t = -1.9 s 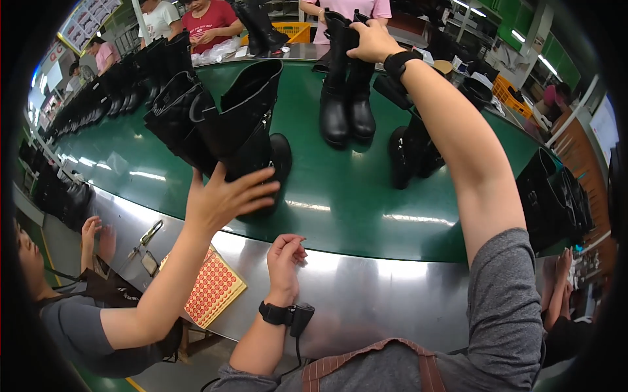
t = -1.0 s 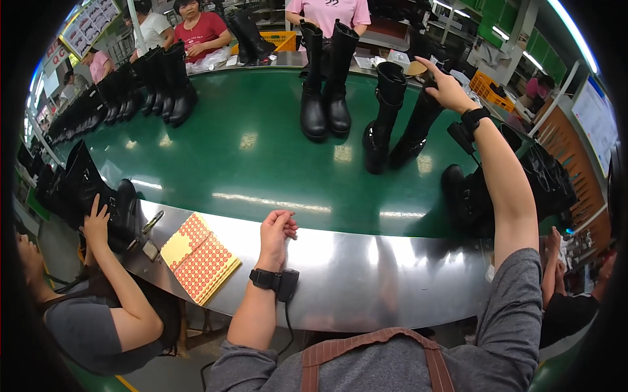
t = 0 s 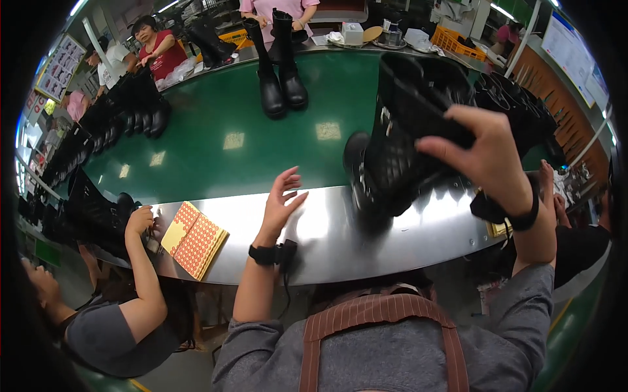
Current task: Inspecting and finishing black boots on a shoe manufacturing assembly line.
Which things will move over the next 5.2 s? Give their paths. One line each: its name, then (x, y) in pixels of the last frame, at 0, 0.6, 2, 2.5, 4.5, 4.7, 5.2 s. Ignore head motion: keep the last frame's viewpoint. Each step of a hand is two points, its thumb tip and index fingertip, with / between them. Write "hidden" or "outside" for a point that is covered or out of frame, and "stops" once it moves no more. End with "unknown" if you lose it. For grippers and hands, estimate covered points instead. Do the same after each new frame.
black quilted buckle boot: (385, 137) (362, 168) (293, 194) (295, 184) (315, 210) (315, 209) (310, 233)
black quilted buckle boot: (417, 142) (410, 171) (457, 189) (441, 191) (436, 204) (440, 205) (353, 239)
left hand: (308, 198)/(295, 174) (380, 226)/(362, 194) (342, 234)/(329, 222) (346, 251)/(327, 251) (354, 236)/(358, 219) (356, 244)/(365, 225) (352, 257)/(358, 238)
right hand: (425, 145)/(435, 122) (396, 234)/(415, 197) (425, 234)/(425, 220) (415, 245)/(423, 224) (426, 229)/(406, 222) (422, 235)/(404, 228) (405, 221)/(415, 180)

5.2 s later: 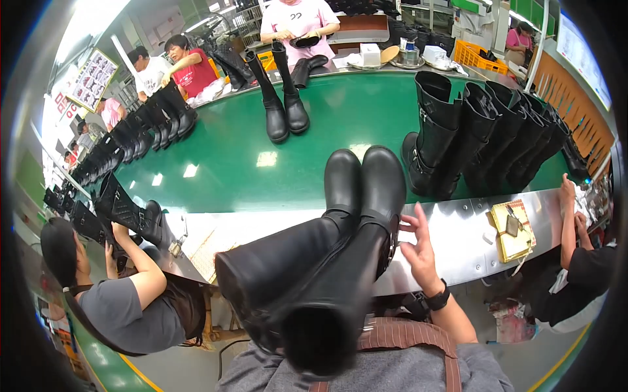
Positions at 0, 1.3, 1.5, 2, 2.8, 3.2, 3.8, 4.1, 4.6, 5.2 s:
black quilted buckle boot: (299, 250) (316, 161) (312, 163) (319, 165) (335, 169) (311, 171) (312, 170) (328, 187) (366, 223) (298, 131)
black quilted buckle boot: (353, 260) (381, 159) (379, 157) (379, 160) (392, 163) (384, 156) (386, 158) (385, 178) (413, 251) (337, 132)
left hand: (336, 275)/(347, 258) (299, 235)/(318, 222) (296, 236)/(315, 224) (304, 238)/(315, 224) (306, 240)/(329, 229) (290, 238)/(301, 222) (300, 244)/(298, 223) (306, 249)/(325, 227) (317, 248)/(335, 244) (294, 204)/(315, 202)
right hand: (398, 245)/(413, 204) (413, 224)/(393, 220) (411, 224)/(391, 218) (407, 226)/(389, 219) (414, 233)/(389, 227) (409, 225)/(390, 218) (406, 231)/(390, 224) (378, 250)/(373, 235) (430, 221)/(413, 187) (320, 63)/(324, 52)

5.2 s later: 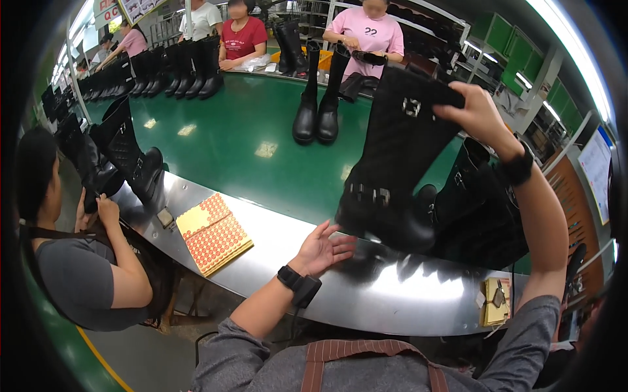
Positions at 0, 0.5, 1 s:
black quilted buckle boot: (392, 162) (385, 121) (385, 118)
black quilted buckle boot: (417, 176) (403, 136) (406, 122)
left hand: (328, 222)/(347, 226) (323, 233)/(337, 235) (323, 232)/(335, 235)
right hand: (439, 111)/(442, 101) (406, 98)/(409, 98) (406, 85)/(409, 76)

